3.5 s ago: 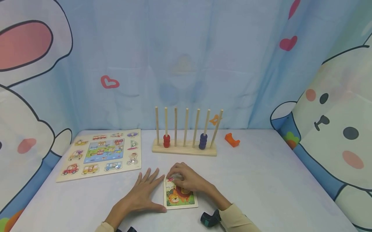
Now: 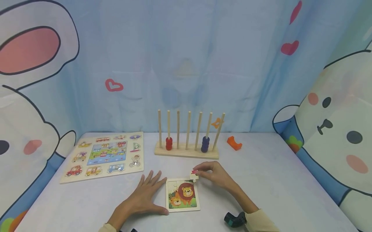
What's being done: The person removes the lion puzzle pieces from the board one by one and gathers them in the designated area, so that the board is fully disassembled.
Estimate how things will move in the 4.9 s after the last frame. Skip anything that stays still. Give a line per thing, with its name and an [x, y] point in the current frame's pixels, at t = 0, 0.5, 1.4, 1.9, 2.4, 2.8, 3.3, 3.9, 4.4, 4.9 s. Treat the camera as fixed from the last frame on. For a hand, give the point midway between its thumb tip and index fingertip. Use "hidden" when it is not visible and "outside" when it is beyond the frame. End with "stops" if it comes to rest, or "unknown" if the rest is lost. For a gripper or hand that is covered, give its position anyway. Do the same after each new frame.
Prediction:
puzzle piece with pink bird: [194, 175] [206, 179] stops
right hand: [204, 170] [216, 174] [214, 176] [214, 176] [210, 171] [194, 178] [192, 182] stops

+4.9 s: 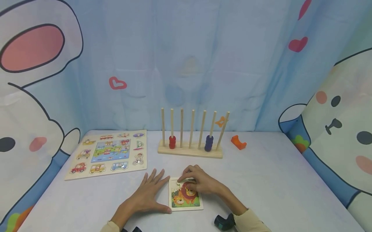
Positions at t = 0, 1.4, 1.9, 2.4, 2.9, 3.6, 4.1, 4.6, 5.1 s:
cream puzzle piece with brown mane corner: [184, 183] [185, 182] [184, 182] [184, 182] [188, 177] [214, 174] [221, 179] stops
right hand: [192, 182] [192, 179] [192, 181] [193, 179] [197, 172] [224, 169] [231, 174] stops

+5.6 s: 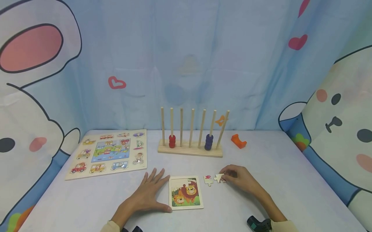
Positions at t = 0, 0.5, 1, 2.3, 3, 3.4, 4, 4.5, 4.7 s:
right hand: [231, 173] [231, 173] [217, 170] [201, 180] stops

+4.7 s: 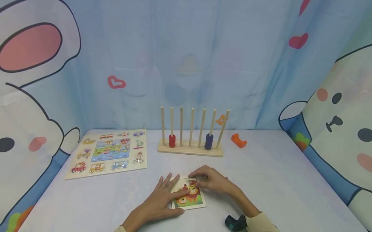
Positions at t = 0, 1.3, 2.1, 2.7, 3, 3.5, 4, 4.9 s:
puzzle piece with lion mane and ear: [193, 182] [213, 169] [234, 171] [235, 177] stops
right hand: [201, 178] [220, 165] [241, 168] [242, 174] [242, 175] [242, 175] [242, 175] [195, 178]

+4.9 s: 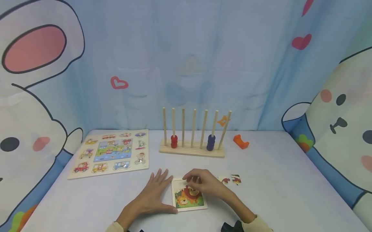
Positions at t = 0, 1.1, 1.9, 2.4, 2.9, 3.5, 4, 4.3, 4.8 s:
right hand: [197, 179] [193, 189] stops

